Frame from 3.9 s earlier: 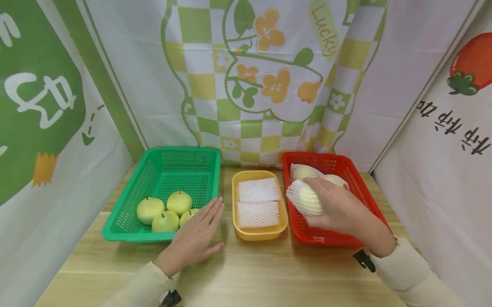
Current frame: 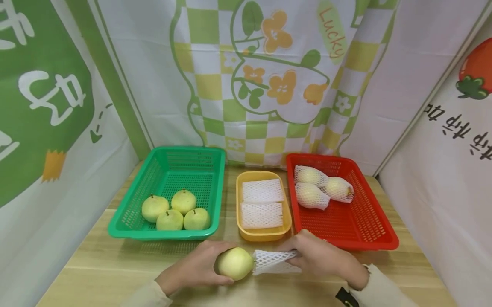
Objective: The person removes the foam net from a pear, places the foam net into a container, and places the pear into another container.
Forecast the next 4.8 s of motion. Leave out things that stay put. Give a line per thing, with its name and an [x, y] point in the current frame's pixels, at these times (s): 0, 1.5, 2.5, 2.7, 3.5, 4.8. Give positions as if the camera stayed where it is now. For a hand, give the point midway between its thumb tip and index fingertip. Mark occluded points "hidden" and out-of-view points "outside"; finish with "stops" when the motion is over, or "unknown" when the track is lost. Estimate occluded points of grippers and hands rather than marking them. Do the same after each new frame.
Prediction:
yellow-green pear: [235, 263] [236, 266] [237, 266] [238, 266] [237, 268] [170, 177]
white foam net: [274, 261] [257, 205] [262, 205] [264, 209] stops
left hand: [232, 261] [232, 263] [232, 262] [233, 262] [233, 265] [167, 176]
right hand: [273, 259] [255, 210] [263, 206] [269, 204] [277, 224] [276, 223]

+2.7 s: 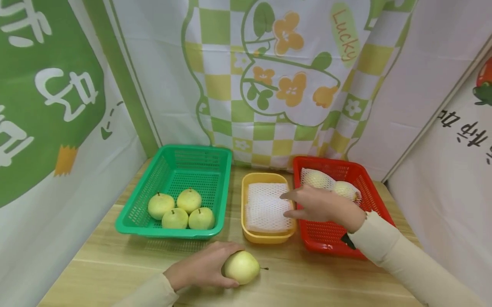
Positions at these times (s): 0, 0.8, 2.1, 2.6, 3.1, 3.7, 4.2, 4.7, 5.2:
yellow-green pear: [241, 268] [240, 269] [176, 176] [177, 184] [178, 186] stops
left hand: [236, 263] [237, 267] [174, 175] [173, 185] [173, 187] [187, 177] [218, 209] [224, 223] [224, 223]
right hand: [275, 207] [282, 227] stops

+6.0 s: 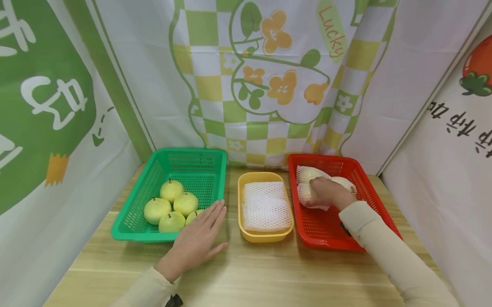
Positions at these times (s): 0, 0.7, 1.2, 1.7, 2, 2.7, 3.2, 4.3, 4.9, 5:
yellow-green pear: [309, 194] [309, 195] [312, 179] [295, 193] [278, 228] [268, 264] [267, 268] [267, 272] [253, 268] [253, 268]
white foam net: [307, 195] [305, 196] [308, 179] [292, 193] [273, 229] [262, 263] [265, 267] [271, 271] [269, 269] [268, 268]
right hand: [301, 197] [300, 199] [307, 183] [288, 196] [275, 229] [262, 264] [262, 264] [266, 269] [266, 267] [258, 266]

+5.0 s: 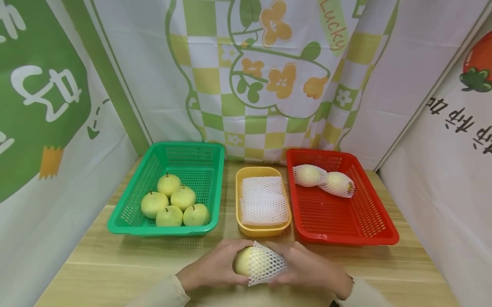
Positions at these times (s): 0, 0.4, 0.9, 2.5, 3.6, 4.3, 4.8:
yellow-green pear: [250, 263] [243, 262] [237, 262] [238, 263] hidden [239, 263] [240, 263]
white foam net: [265, 263] [268, 265] [288, 257] hidden [259, 190] [263, 186] [263, 186]
left hand: [247, 259] [243, 259] [235, 259] [236, 260] unknown
right hand: [256, 260] [256, 262] [274, 253] unknown

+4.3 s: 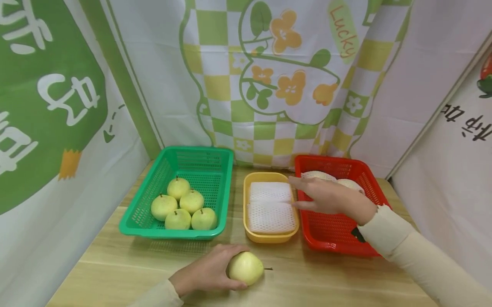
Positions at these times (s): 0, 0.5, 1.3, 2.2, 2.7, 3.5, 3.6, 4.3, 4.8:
yellow-green pear: [246, 268] [247, 268] [249, 273] [190, 168] [178, 159] [182, 171] stops
left hand: [243, 265] [243, 265] [243, 270] [191, 168] [176, 156] [178, 169] [178, 170] [173, 158] [196, 176]
right hand: [283, 193] [284, 218] [284, 225] unknown

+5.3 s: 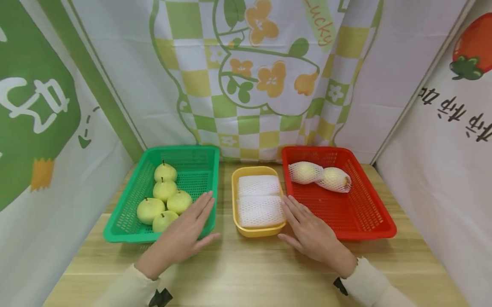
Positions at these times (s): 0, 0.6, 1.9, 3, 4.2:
yellow-green pear: [304, 172] [304, 172] [301, 172] [291, 170] [262, 258]
white foam net: [306, 172] [306, 172] [297, 171] [286, 170] [257, 258]
left hand: [210, 215] [214, 221] [214, 222] [214, 220] [217, 223]
right hand: [273, 219] [283, 197] [292, 173] [285, 176] [255, 258]

